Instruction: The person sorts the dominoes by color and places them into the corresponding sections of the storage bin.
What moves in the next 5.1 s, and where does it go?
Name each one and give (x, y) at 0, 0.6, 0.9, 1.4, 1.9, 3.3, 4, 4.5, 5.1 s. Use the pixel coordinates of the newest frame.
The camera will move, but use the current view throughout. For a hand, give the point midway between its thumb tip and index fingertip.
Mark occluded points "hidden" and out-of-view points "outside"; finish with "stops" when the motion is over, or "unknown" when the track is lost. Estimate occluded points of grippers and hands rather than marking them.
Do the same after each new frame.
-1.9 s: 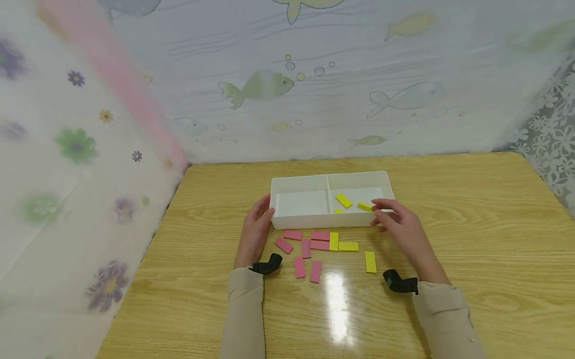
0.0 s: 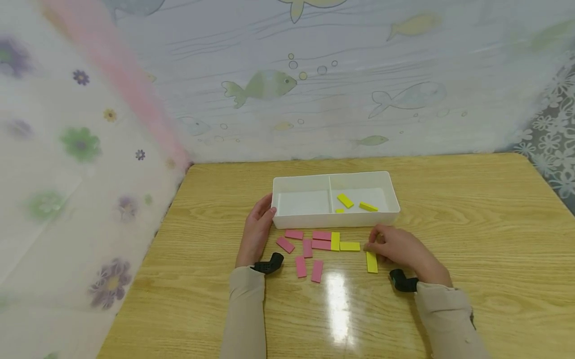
yellow domino: (372, 262) (372, 266) (373, 268) (375, 270) (374, 271) (369, 260) (366, 253) (361, 237) (370, 215)
right hand: (365, 246) (364, 254) (364, 257) (366, 257) (365, 257) (364, 251) (365, 244) (361, 231) (371, 214)

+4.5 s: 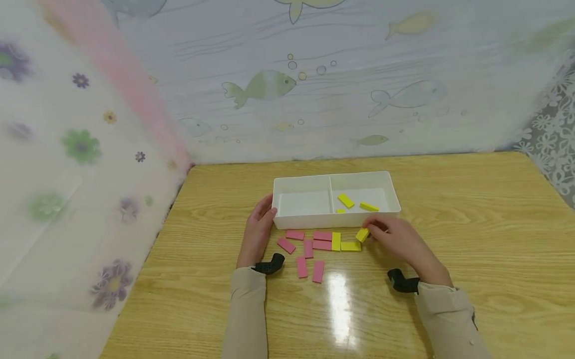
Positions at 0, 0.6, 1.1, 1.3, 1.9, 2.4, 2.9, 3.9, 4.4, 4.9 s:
yellow domino: (363, 234) (371, 212) (373, 202) (377, 201) (379, 197) hidden hidden hidden hidden hidden
right hand: (363, 228) (372, 211) (377, 203) (380, 202) (383, 200) (378, 202) (377, 204) (374, 211) (364, 233) (361, 237)

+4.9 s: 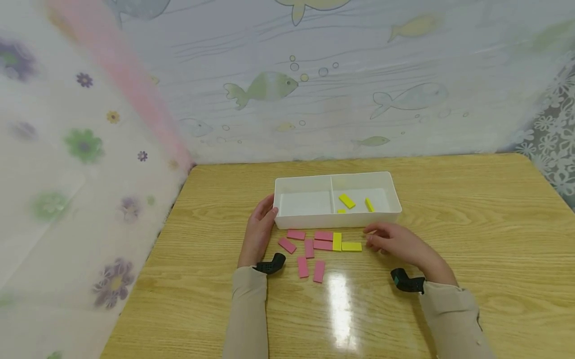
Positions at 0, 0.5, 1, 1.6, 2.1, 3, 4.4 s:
right hand: (363, 237) (360, 238) (355, 241) (353, 247) (356, 248) stops

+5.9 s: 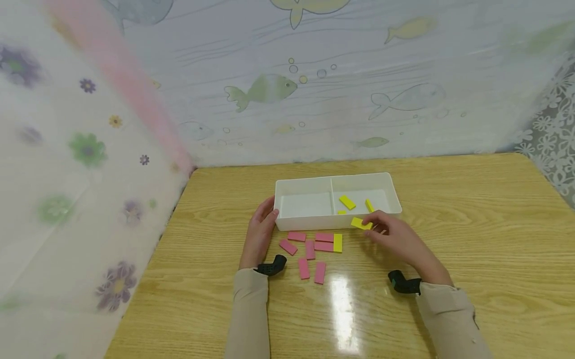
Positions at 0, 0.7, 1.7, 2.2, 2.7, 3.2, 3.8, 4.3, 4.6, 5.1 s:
yellow domino: (361, 224) (373, 211) (378, 204) (373, 206) stops
right hand: (360, 228) (371, 213) (379, 206) (378, 208) (378, 209) (379, 209) (378, 207) (365, 219) (359, 226) (352, 233)

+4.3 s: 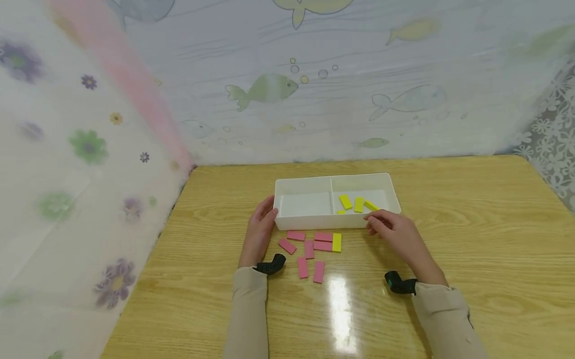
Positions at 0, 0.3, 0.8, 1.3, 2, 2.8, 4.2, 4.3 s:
yellow domino: (337, 242) (337, 242) (337, 242) (337, 242) (337, 242) (340, 246) (350, 241) (351, 239)
right hand: (365, 219) (359, 226) (352, 233) (347, 234) (339, 239) (336, 247) (346, 238) (346, 236)

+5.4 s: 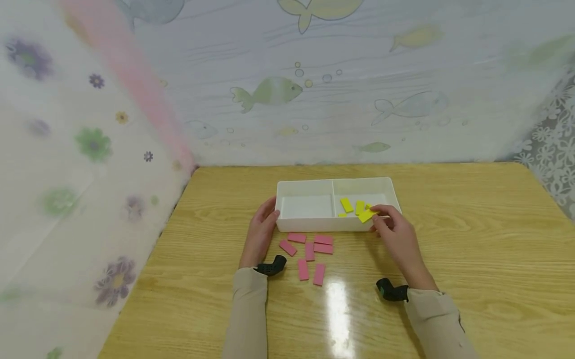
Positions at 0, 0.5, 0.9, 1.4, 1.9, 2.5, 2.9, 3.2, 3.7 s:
yellow domino: (367, 214) (373, 210) (372, 204) (374, 201) (377, 198) (374, 200) (378, 202) stops
right hand: (369, 212) (376, 208) (378, 206) (378, 205) (380, 204) (378, 204) (378, 204) (379, 204) (385, 201)

